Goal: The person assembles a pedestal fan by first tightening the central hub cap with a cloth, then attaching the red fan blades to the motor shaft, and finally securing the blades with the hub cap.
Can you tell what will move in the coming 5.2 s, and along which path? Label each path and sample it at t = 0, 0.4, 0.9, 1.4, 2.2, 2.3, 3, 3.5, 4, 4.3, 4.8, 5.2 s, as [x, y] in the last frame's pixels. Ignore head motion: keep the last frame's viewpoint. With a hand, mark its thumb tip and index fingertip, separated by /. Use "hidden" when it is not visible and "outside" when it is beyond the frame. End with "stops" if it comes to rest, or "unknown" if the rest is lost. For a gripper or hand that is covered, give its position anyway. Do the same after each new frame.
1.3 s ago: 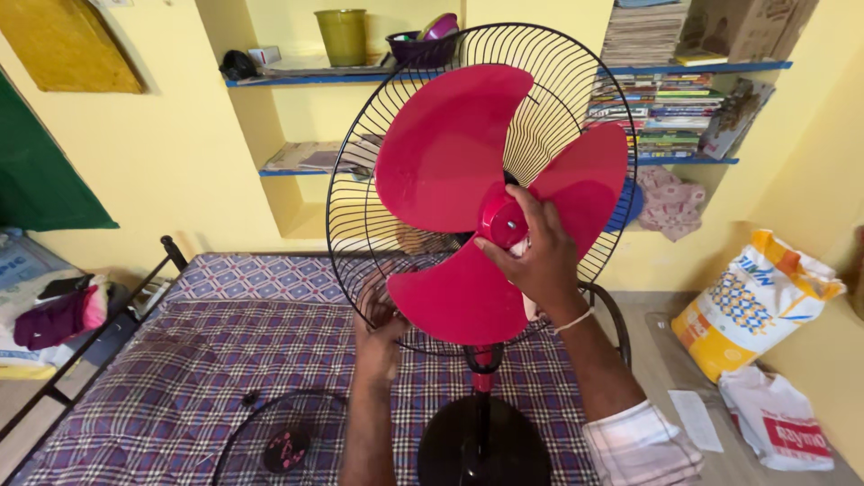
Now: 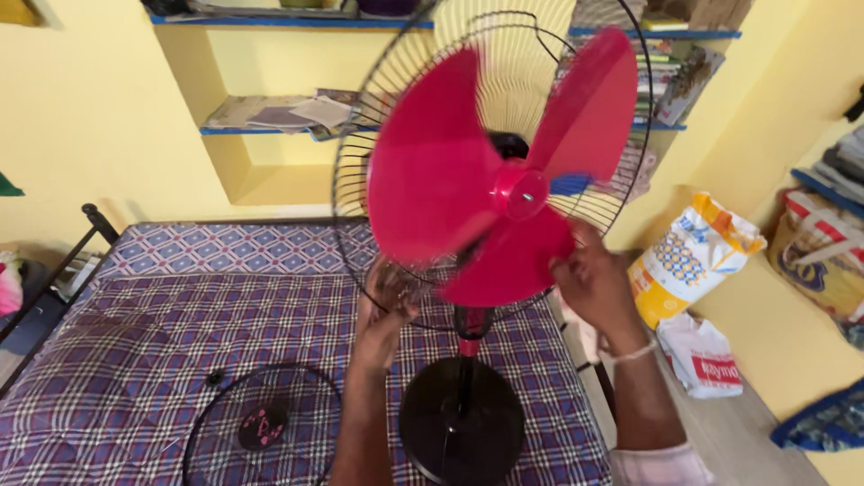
small pale pink cloth: [581, 328] [592, 422] [611, 312] [594, 315] [577, 321] [580, 316] [545, 225] [544, 226] [565, 250] [589, 312] [567, 388] [546, 460]
left hand: [409, 315]/[393, 253] [396, 315]/[379, 257] [383, 293]/[347, 246] [401, 291]/[365, 249] [407, 296]/[391, 267] [409, 295]/[394, 265] [434, 316]/[396, 260] [429, 318]/[404, 257] [439, 318]/[402, 251] [436, 315]/[407, 259] [437, 316]/[422, 283] [446, 325]/[417, 274]
right hand: [551, 267]/[559, 227] [536, 403]/[520, 408] [585, 253]/[624, 198] [552, 259]/[561, 250] [542, 268]/[570, 233] [545, 262]/[580, 227] [500, 215]/[552, 149] [495, 208]/[544, 149] [512, 216]/[546, 146] [550, 251]/[580, 212] outside [465, 445]/[451, 443]

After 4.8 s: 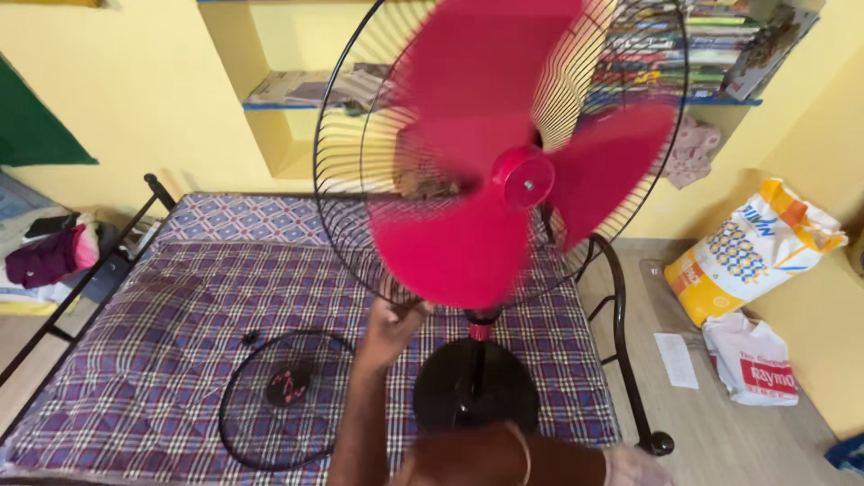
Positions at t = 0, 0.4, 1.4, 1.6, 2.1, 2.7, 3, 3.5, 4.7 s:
small pale pink cloth: [539, 396] [506, 466] [546, 449] [544, 459] [522, 427] [511, 422] [505, 455] [482, 443] [486, 450]
left hand: [428, 304]/[416, 269] [432, 314]/[408, 260] [404, 370]/[392, 320] [407, 371]/[400, 337] [389, 457]/[382, 437] outside/[353, 477] outside/[351, 476] [385, 484]/[377, 465] [365, 468]/[360, 449]
right hand: outside [426, 440]/[412, 436] [495, 416]/[495, 407] [489, 424]/[483, 407] [475, 426]/[459, 387] [467, 417]/[467, 415] [456, 433]/[464, 434] [431, 444]/[434, 448] [432, 444]/[439, 446]

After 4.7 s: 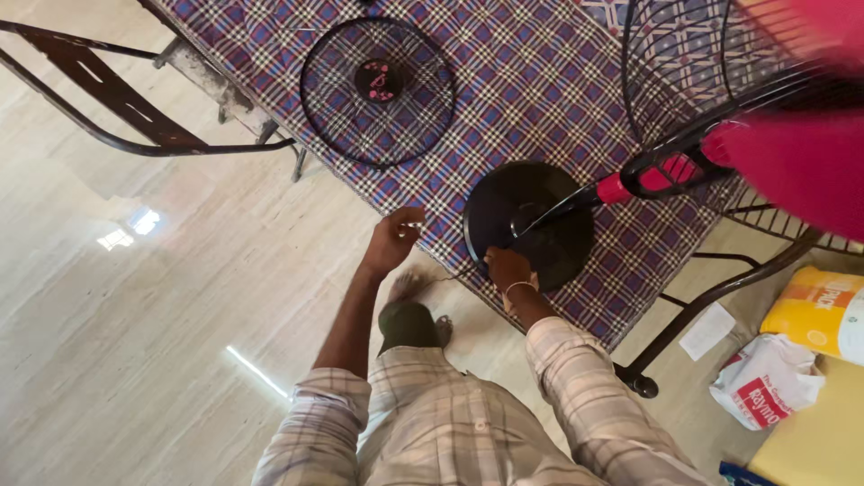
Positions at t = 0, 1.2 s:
small pale pink cloth: [518, 292] [493, 319]
left hand: [414, 229]/[420, 212] [379, 197]/[381, 193]

